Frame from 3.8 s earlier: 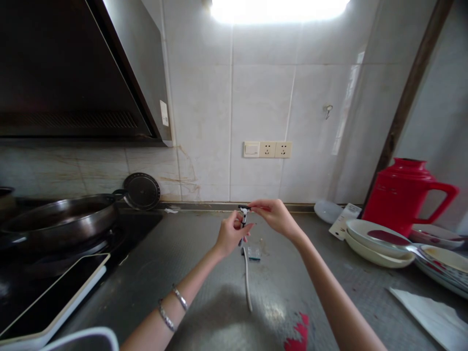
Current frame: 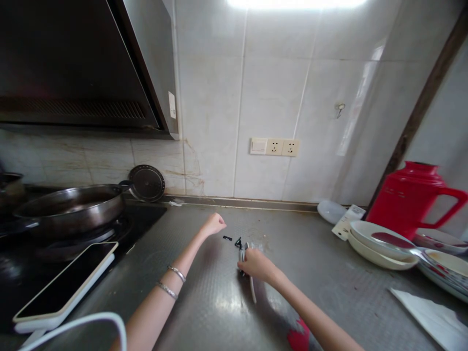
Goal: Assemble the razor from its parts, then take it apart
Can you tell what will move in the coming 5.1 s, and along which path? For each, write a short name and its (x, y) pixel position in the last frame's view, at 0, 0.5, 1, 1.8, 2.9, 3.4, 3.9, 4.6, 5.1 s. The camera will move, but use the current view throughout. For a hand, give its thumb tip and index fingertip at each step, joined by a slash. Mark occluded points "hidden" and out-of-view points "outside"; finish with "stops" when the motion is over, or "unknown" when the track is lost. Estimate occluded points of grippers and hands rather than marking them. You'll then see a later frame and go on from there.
razor blade cartridge: (227, 238) (228, 237) (229, 236) (229, 235) (251, 233) (251, 233) (251, 233) (250, 235) (250, 237)
right hand: (243, 264)/(244, 265) (258, 236)/(261, 246) (278, 233)/(278, 241) (273, 235)/(276, 245) (257, 237)/(252, 234) stops

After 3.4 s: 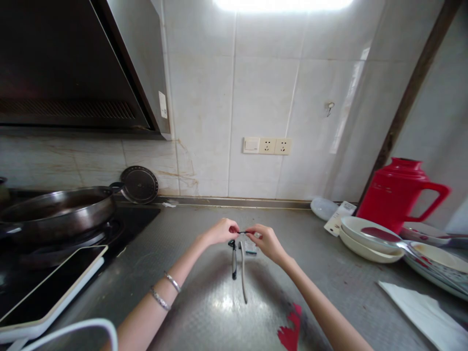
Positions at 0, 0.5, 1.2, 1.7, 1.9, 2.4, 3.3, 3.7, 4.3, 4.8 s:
razor blade cartridge: (242, 232) (242, 232) (242, 235) (241, 236) (241, 236) (240, 238) (243, 237) (255, 235) (254, 243) (252, 247)
left hand: (238, 236)/(240, 235) (241, 233)/(242, 230) (242, 234)/(244, 236) (242, 234)/(243, 237) (241, 234)/(241, 238) (240, 235)/(240, 239) (240, 232)/(241, 236) (245, 248)/(248, 233) (251, 258)/(253, 240) (252, 259)/(252, 242)
right hand: (248, 234)/(244, 233) (248, 234)/(245, 234) (246, 236)/(243, 237) (247, 234)/(244, 236) (247, 236)/(243, 233) (247, 240)/(243, 239) (250, 239)/(247, 238) (261, 237)/(260, 237) (261, 246)/(259, 246) (260, 249)/(257, 250)

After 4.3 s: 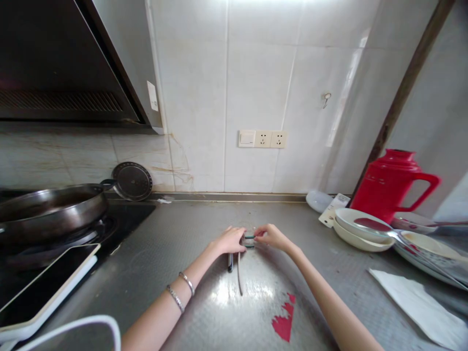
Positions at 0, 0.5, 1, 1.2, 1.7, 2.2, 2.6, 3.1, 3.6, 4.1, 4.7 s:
black and silver razor handle: (230, 260) (230, 260) (230, 260) (230, 260) (230, 260) (224, 265) (240, 248) (302, 255) (308, 261) (319, 274) (319, 274)
white toothbrush: (238, 268) (238, 268) (238, 268) (238, 268) (238, 268) (238, 268) (238, 268) (240, 267) (241, 266) (273, 256) (316, 249)
left hand: (246, 251)/(248, 234) (248, 253)/(247, 235) (247, 253)/(248, 235) (247, 243)/(247, 228) (224, 222)/(225, 227) (218, 234)/(217, 240) (226, 248)/(225, 252) (241, 263)/(236, 265) (239, 259)/(237, 263) (266, 253)/(263, 255) (255, 249)/(253, 245)
right hand: (256, 239)/(254, 239) (256, 242)/(252, 243) (255, 243)/(251, 241) (255, 239)/(252, 239) (237, 246)/(243, 254) (230, 255)/(232, 255) (245, 241)/(249, 250) (295, 247)/(304, 260) (300, 248)/(307, 260) (265, 237)/(270, 250) (302, 236)/(312, 250)

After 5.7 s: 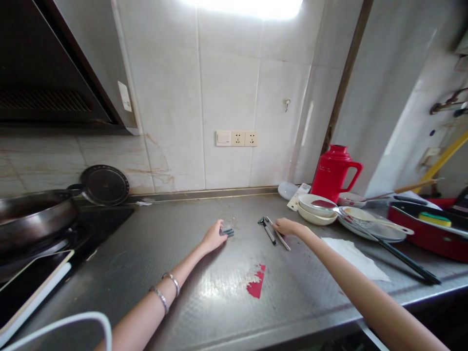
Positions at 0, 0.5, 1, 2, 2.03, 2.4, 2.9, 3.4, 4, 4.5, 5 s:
clear plastic cartridge case: (227, 231) (245, 231) (252, 233) (285, 229) stops
left hand: (225, 237)/(225, 223) (242, 238)/(242, 218) (250, 242)/(251, 221) (209, 231)/(213, 225) (208, 232)/(213, 225) (195, 230)/(196, 229) (189, 235)/(190, 236) (194, 234)/(192, 242) stops
right hand: (272, 226)/(280, 235) (261, 229)/(259, 221) (259, 242)/(251, 228) (291, 234)/(283, 225) (292, 235)/(283, 225) (283, 219)/(280, 217) (237, 224)/(242, 232) (233, 231)/(237, 239) (234, 233)/(238, 239) (234, 233)/(238, 239) (256, 216)/(258, 219)

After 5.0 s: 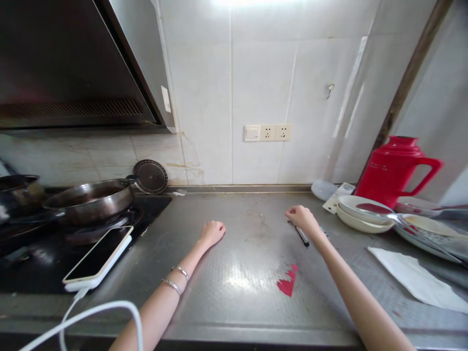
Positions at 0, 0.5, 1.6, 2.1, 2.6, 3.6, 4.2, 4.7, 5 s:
black and silver razor handle: (301, 234) (301, 232) (264, 215) (248, 222) (234, 225) (235, 223) (240, 219) stops
white toothbrush: (315, 237) (315, 237) (315, 237) (315, 237) (312, 234) (309, 234) (254, 231) (249, 227) (253, 229)
left hand: (223, 227)/(222, 233) (223, 227)/(222, 233) (261, 209)/(259, 220) (246, 216)/(246, 226) (234, 222)/(233, 224) (234, 219)/(230, 227) (226, 219)/(227, 226) stops
right hand: (287, 214)/(288, 217) (305, 233)/(309, 236) (266, 221)/(267, 221) (258, 228)/(261, 229) (308, 227)/(308, 230) (307, 233)/(309, 235) (253, 229)/(254, 230) (247, 226)/(250, 227) (278, 224)/(275, 222)

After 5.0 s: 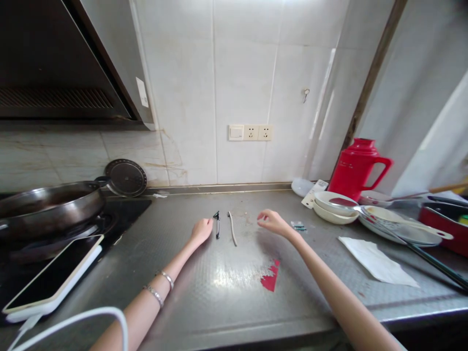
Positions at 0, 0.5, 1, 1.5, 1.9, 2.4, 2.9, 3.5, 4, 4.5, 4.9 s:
clear plastic cartridge case: (298, 226) (299, 226) (299, 225) (263, 223) (251, 230) (241, 220) stops
left hand: (211, 220)/(212, 230) (208, 213)/(209, 221) (212, 209)/(213, 218) (252, 237)/(247, 216) (252, 242)/(248, 226) (243, 226)/(240, 218) (242, 227)/(238, 214) (198, 221)/(197, 227) (198, 221)/(197, 227) (202, 218)/(200, 225) (220, 223)/(217, 224)
right hand: (261, 222)/(258, 221) (314, 233)/(300, 217) (307, 230)/(298, 215) (273, 230)/(262, 209) (262, 239)/(250, 216) (266, 235)/(257, 216) (268, 235)/(258, 217) (261, 217)/(264, 223) stops

